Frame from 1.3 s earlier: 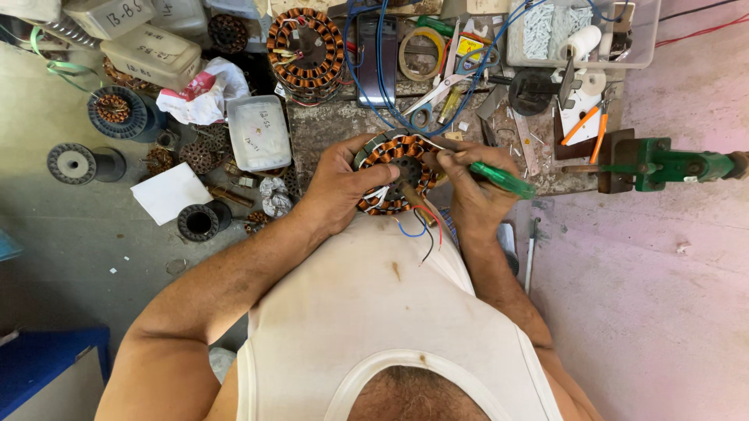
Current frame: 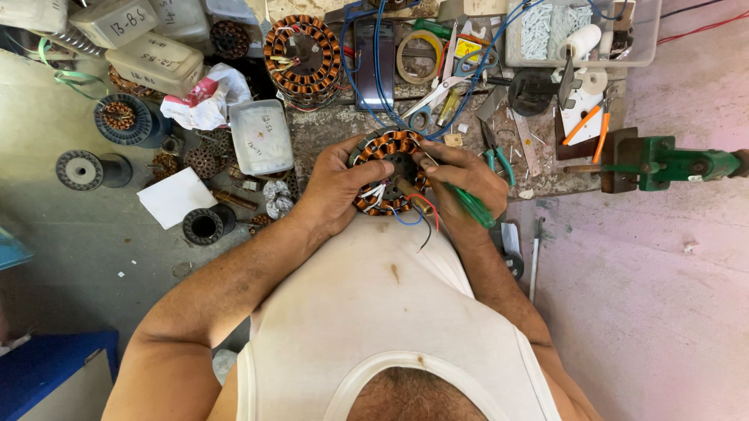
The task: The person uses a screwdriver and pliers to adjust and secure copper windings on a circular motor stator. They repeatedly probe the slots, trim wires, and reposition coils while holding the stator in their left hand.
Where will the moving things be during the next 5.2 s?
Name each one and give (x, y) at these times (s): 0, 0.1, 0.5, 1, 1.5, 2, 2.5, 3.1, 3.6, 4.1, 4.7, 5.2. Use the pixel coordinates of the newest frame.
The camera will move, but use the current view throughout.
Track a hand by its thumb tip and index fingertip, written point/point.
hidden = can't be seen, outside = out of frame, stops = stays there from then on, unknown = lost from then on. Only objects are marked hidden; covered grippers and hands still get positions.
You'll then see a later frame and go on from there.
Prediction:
green-handled screwdriver: (458, 192) (456, 192) (449, 193) (466, 175) (461, 179) (455, 174) (470, 164) (460, 188) (470, 170) (468, 186) (450, 206) (470, 174)
left hand: (388, 167)/(391, 147) (388, 167)/(391, 146) (386, 164)/(390, 141) (387, 166)/(390, 145) (390, 170)/(394, 146) (388, 173)/(392, 143) (384, 179)/(389, 147) (378, 183)/(385, 148) (372, 191)/(385, 149) stops
right hand: (422, 165)/(430, 169) (422, 165)/(428, 169) (416, 172)/(425, 169) (431, 164)/(452, 162) (424, 167)/(443, 167) (418, 162)/(430, 162) (434, 157)/(458, 152) (423, 171)/(438, 175) (433, 164)/(455, 160) (432, 176)/(450, 174) (417, 184)/(429, 188) (434, 167)/(455, 163)

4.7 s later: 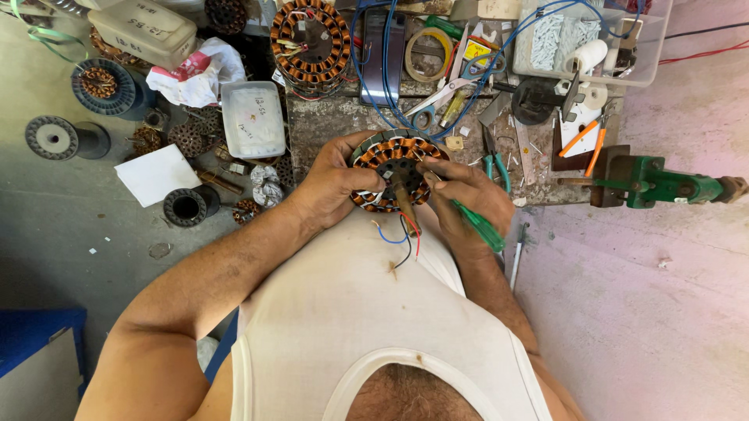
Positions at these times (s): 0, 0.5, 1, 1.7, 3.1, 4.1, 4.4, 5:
green-handled screwdriver: (461, 207) (482, 176) (479, 186) (470, 191) (459, 207) (472, 185) (465, 191) (479, 179)
right hand: (428, 182)/(442, 187) (446, 166)/(469, 164) (442, 172)/(463, 172) (437, 168)/(453, 172) (421, 174)/(434, 180) (434, 166)/(448, 168) (430, 164)/(445, 168) (442, 168)/(462, 167)

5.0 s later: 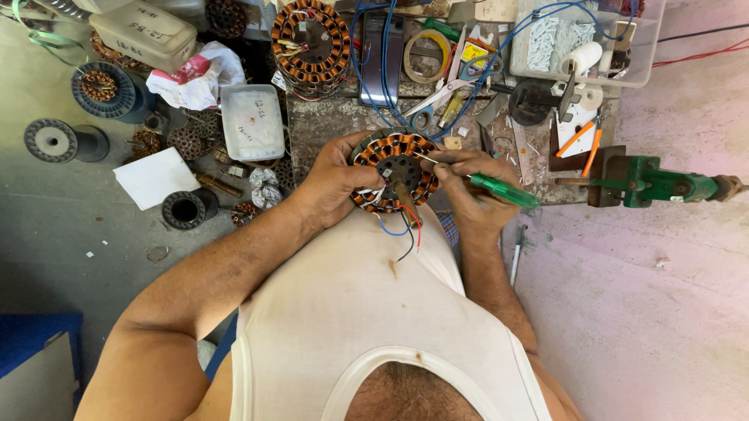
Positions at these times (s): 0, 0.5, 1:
green-handled screwdriver: (477, 179) (462, 196) (472, 174)
right hand: (441, 168)/(461, 167) (425, 172)/(439, 174) (436, 163)/(455, 161)

